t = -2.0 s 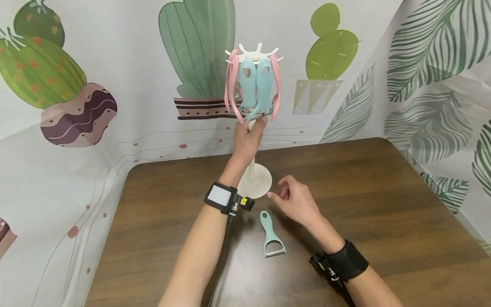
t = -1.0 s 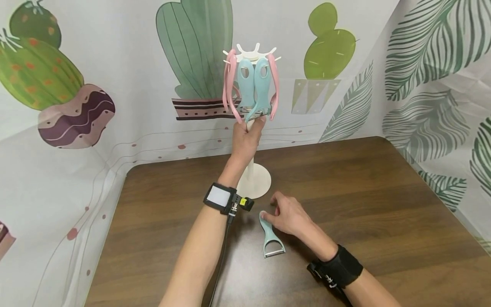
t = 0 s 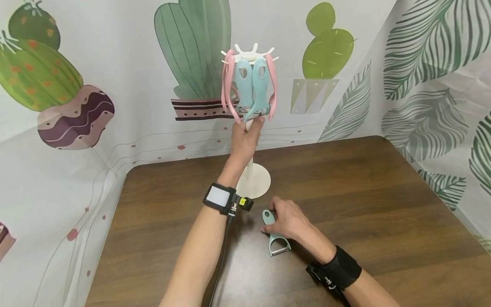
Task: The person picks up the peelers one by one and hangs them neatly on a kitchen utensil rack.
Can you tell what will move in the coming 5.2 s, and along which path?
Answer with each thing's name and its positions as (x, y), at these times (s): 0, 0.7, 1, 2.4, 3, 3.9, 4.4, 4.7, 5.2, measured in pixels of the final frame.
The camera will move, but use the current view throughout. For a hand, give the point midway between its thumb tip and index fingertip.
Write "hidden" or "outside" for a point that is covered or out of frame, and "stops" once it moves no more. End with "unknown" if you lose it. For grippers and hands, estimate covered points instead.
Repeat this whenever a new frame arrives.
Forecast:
mint green peeler: (274, 234) (275, 231) (275, 231) (284, 194) (286, 187) (292, 167) (294, 159) (294, 154) (294, 147)
right hand: (264, 220) (267, 222) (267, 221) (277, 185) (279, 178) (286, 159) (288, 150) (288, 145) (288, 137)

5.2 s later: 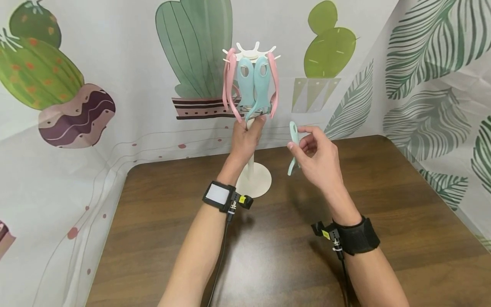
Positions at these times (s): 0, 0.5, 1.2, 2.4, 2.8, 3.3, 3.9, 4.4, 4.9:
mint green peeler: (295, 147) (294, 138) (295, 125) (293, 108) (293, 103) (294, 95) (293, 85) (288, 78) (285, 76)
right hand: (290, 137) (289, 128) (289, 116) (287, 98) (286, 93) (288, 85) (286, 74) (280, 67) (277, 64)

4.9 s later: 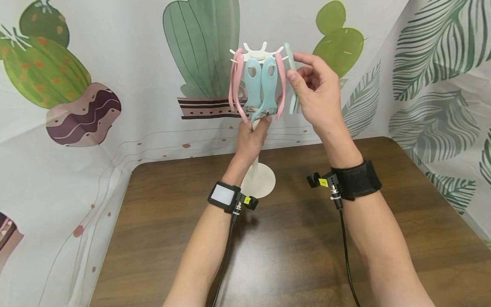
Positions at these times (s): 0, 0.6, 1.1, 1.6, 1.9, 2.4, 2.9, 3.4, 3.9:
mint green peeler: (292, 77) (291, 75) (290, 74) (276, 50) stops
right hand: (285, 65) (283, 63) (282, 64) (282, 68) (284, 70) (290, 86) (293, 112) (294, 136) unknown

